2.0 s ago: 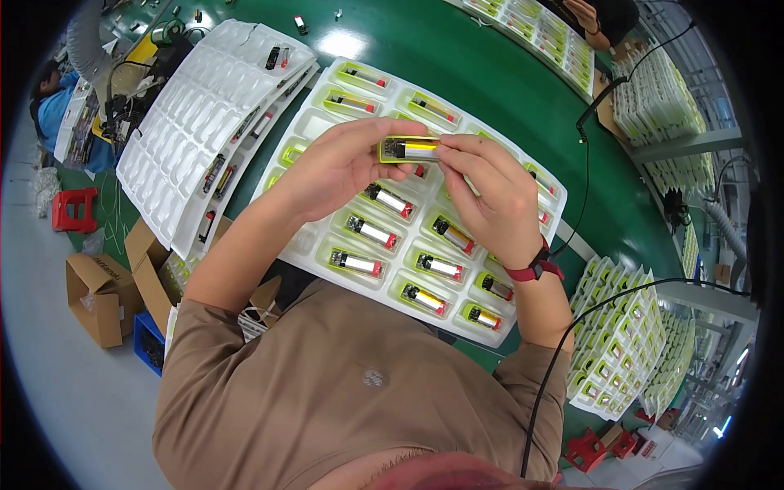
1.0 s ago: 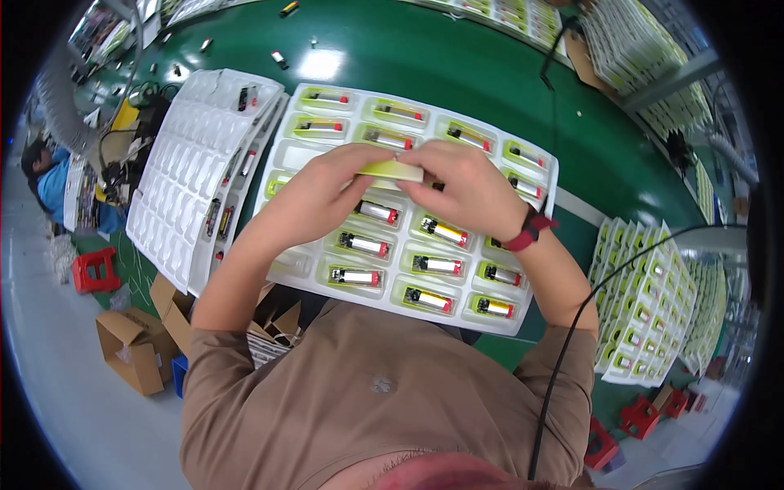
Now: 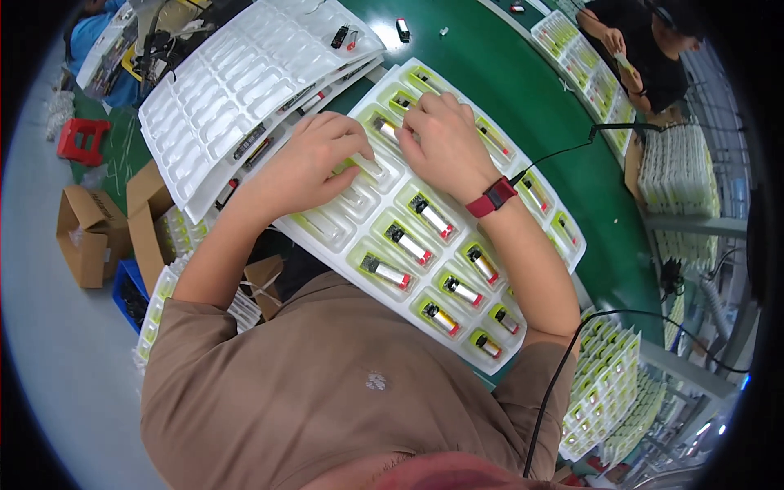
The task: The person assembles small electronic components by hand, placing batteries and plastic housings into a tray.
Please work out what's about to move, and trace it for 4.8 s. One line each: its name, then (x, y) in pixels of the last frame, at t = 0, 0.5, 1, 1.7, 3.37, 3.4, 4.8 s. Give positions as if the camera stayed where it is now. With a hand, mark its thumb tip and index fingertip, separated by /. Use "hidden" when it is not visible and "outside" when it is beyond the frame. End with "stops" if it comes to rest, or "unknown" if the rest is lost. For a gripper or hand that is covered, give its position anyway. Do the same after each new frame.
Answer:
lime-green clear plastic housing: (365, 165) (358, 135) (349, 140) (468, 149) (464, 157) (467, 158) (407, 91)
battery with red cap and circuit board: (402, 29) (421, 25) (434, 23) (481, 170) (472, 158) (476, 159) hidden
left hand: (349, 169)/(364, 154) (333, 144)/(339, 128) (343, 148)/(355, 116) (433, 131)/(469, 126) (453, 156)/(474, 138) (453, 160)/(474, 138) (382, 96)/(407, 73)
right hand: (406, 129)/(414, 127) (403, 40)/(386, 22) (429, 32)/(424, 14) (497, 164)/(501, 140) (490, 159)/(506, 143) (490, 160)/(506, 140) (426, 106)/(429, 89)

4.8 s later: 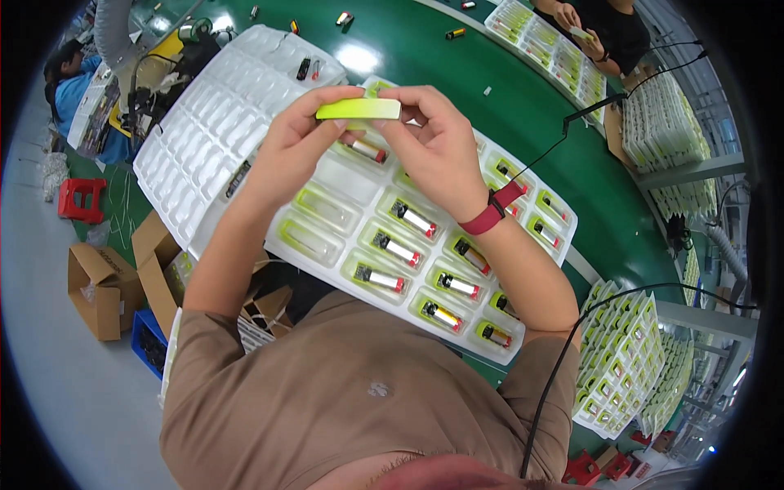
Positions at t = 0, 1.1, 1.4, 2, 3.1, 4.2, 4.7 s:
lime-green clear plastic housing: (358, 110) (333, 172) stops
lime-green clear plastic housing: (326, 208) (326, 208) (326, 208) (315, 201) (441, 163) (440, 162) (441, 151)
battery with red cap and circuit board: (454, 33) (462, 46) (475, 51) (463, 97) (446, 163) (445, 158) hidden
left hand: (341, 120)/(360, 93) (315, 172)/(325, 156) (306, 178)/(318, 163) (316, 212)/(320, 195) (409, 138)/(443, 137) (428, 163)/(447, 146) (419, 155)/(433, 134)
right hand: (381, 120)/(381, 104) (475, 58)/(464, 34) (485, 49)/(480, 46) (473, 107)/(472, 85) (475, 164)/(476, 152) (460, 166)/(470, 141) (456, 162)/(461, 138)

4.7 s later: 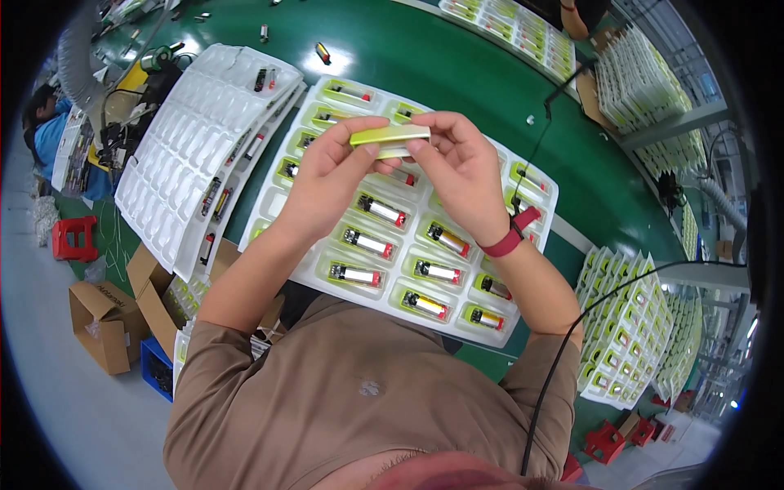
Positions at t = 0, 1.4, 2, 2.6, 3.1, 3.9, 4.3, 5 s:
lime-green clear plastic housing: (390, 137) (288, 209) stops
lime-green clear plastic housing: (260, 229) (260, 229) (260, 229) (291, 247) (356, 149) (393, 160) (394, 156) (404, 160)
battery with red cap and circuit board: (322, 53) (363, 61) (406, 70) (527, 148) (451, 165) (410, 161) (411, 154) hidden
left hand: (373, 146)/(387, 122) (289, 214)/(294, 200) (291, 205)/(299, 199) (279, 262)/(280, 254) (343, 149)/(363, 138) (370, 160)/(408, 140) (382, 160)/(411, 138) (379, 174)/(394, 148)
right hand: (411, 146)/(413, 122) (366, 64)/(358, 62) (414, 84)/(412, 74) (534, 169)/(540, 149) (471, 174)/(470, 147) (441, 163)/(436, 147) (435, 156)/(435, 139) (428, 170)/(426, 147)

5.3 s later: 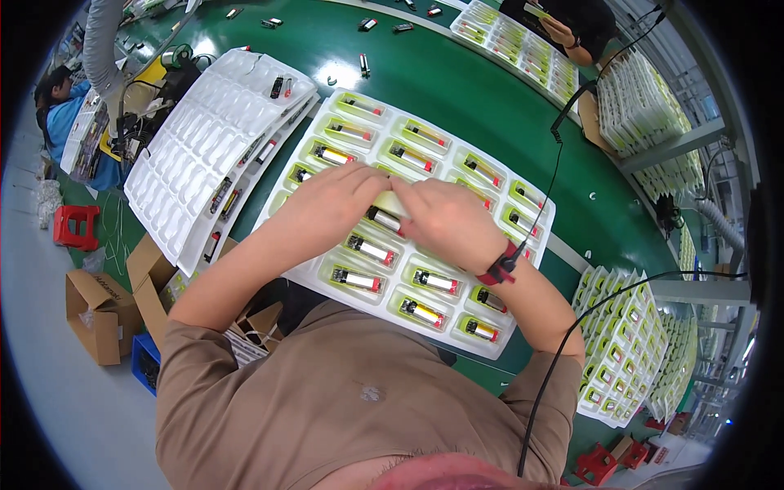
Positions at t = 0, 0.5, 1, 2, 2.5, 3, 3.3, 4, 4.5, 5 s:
lime-green clear plastic housing: (332, 154) (332, 154) (332, 154) (333, 158) (337, 146) (343, 137) (396, 128) (642, 281) (640, 306) (627, 315)
battery with red cap and circuit board: (333, 156) (333, 156) (333, 156) (335, 158) (338, 147) (344, 138) (397, 129) (644, 281) (641, 307) (628, 316)
lime-green clear plastic housing: (300, 175) (300, 175) (300, 175) (315, 183) (313, 176) (310, 165) (357, 163) (624, 299) (623, 331) (611, 343)
battery with red cap and circuit board: (303, 175) (303, 175) (303, 175) (317, 183) (314, 177) (310, 166) (358, 164) (624, 300) (623, 332) (612, 343)
lime-green clear plastic housing: (294, 212) (294, 212) (294, 212) (307, 217) (306, 211) (306, 218) (344, 229) (602, 330) (607, 357) (599, 366)
battery with red cap and circuit board: (296, 212) (296, 212) (296, 212) (308, 217) (308, 211) (306, 218) (345, 229) (602, 332) (608, 359) (600, 368)
lime-green clear plastic housing: (390, 200) (343, 194) (283, 244) (287, 245) (282, 239) (278, 243) (306, 256) (568, 343) (587, 377) (582, 386)
battery with red cap and circuit board: hidden hidden (292, 241) (288, 245) (283, 237) (277, 238) (305, 250) (567, 343) (587, 378) (582, 387)
white tray of lime-green housings: (414, 218) (414, 218) (414, 218) (420, 225) (426, 227) (439, 245) (486, 268) (633, 372) stops
left hand: (363, 200)/(384, 178) (311, 196)/(335, 172) (274, 246)/(283, 237) (295, 164)/(306, 142) (293, 165)/(309, 130) (293, 151)/(317, 113) (331, 138)/(362, 96) (637, 306)/(651, 278) (633, 335)/(644, 305) (620, 345)/(628, 311)
right hand: (409, 214)/(400, 180) (362, 208)/(354, 184) (304, 262)/(316, 260) (534, 279)/(535, 254) (534, 276)/(539, 249) (556, 287)/(565, 255) (606, 327)/(617, 296) (670, 422)/(677, 406) (673, 405)/(679, 392) (672, 387)/(678, 375)

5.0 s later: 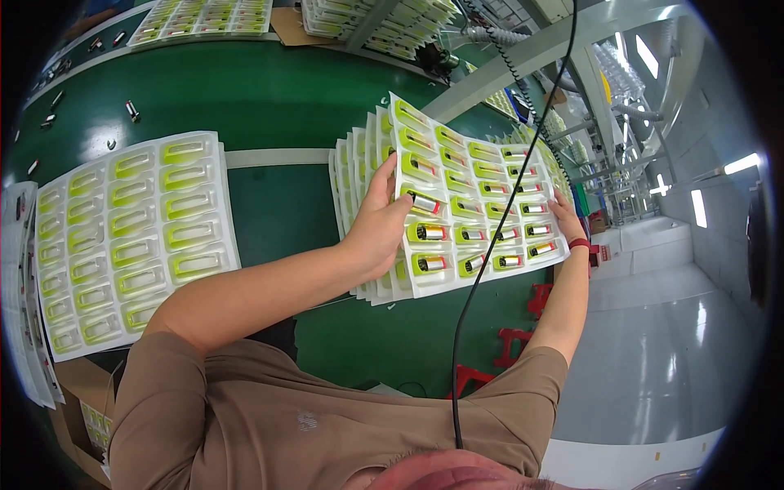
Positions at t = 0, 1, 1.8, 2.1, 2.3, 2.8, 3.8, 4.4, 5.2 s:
white tray of lime-green housings: (480, 206) (457, 200) stops
battery with red cap and circuit board: (132, 110) (132, 110) (205, 123) (188, 122) (169, 121) (175, 110) (223, 98) (189, 146) (159, 159)
lime-green clear plastic housing: (185, 151) (185, 151) (185, 151) (185, 151) (185, 151) (185, 151) (185, 151) (128, 146) (119, 147)
left hand: (405, 195)/(393, 158) (124, 206)/(113, 158) (167, 203)/(182, 180) (179, 238)/(204, 200) (215, 360)/(256, 316) (424, 389)/(425, 370) (169, 168)/(176, 158) (113, 142)/(132, 135) (109, 138)/(133, 132)
right hand: (542, 194)/(540, 181) (424, 152)/(424, 135) (174, 105)/(160, 108) (171, 106)/(166, 106) (152, 110)/(149, 106) (148, 103)/(149, 89) (219, 83)/(219, 73) (166, 131)/(163, 118) (150, 149)/(137, 140)

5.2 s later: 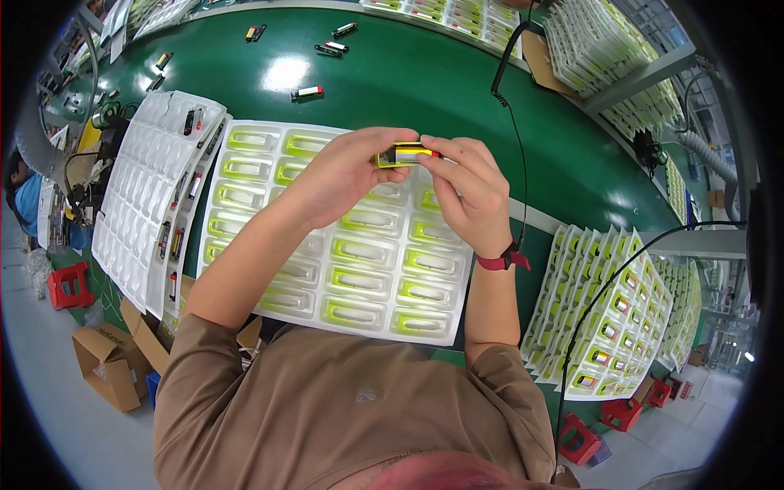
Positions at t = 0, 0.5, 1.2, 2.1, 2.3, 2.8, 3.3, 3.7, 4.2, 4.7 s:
battery with red cap and circuit board: (410, 154) (426, 153) hidden hidden hidden (449, 176) (440, 169) (440, 169) (440, 169) hidden
lime-green clear plastic housing: (404, 154) (415, 152) (410, 173) (456, 149) (466, 158) (448, 177) (439, 169) (439, 169) (439, 169) hidden
lime-green clear plastic housing: (431, 200) (431, 200) (431, 200) (431, 200) (431, 200) (401, 196) (366, 192) (378, 164) (388, 149) (396, 172)
battery with red cap and circuit board: (306, 92) (306, 92) (306, 92) (306, 92) (306, 92) (306, 92) (306, 92) (387, 111) (441, 144) (391, 186)
left hand: (389, 134)/(416, 137) (399, 156)/(415, 137) (372, 172)/(396, 151) (439, 145)/(458, 130) (449, 156)/(463, 139) (436, 207)/(440, 201) (342, 176)/(366, 173) (364, 152)/(384, 151) (360, 142)/(384, 135) (380, 156)/(403, 155)
right hand: (436, 171)/(428, 158) (430, 164)/(422, 139) (415, 187)/(415, 151) (465, 157)/(466, 144) (476, 165)/(475, 154) (464, 180)/(462, 167) (467, 179)/(462, 167) (402, 115)/(391, 103) (455, 145)/(455, 129) (431, 188)/(424, 175)

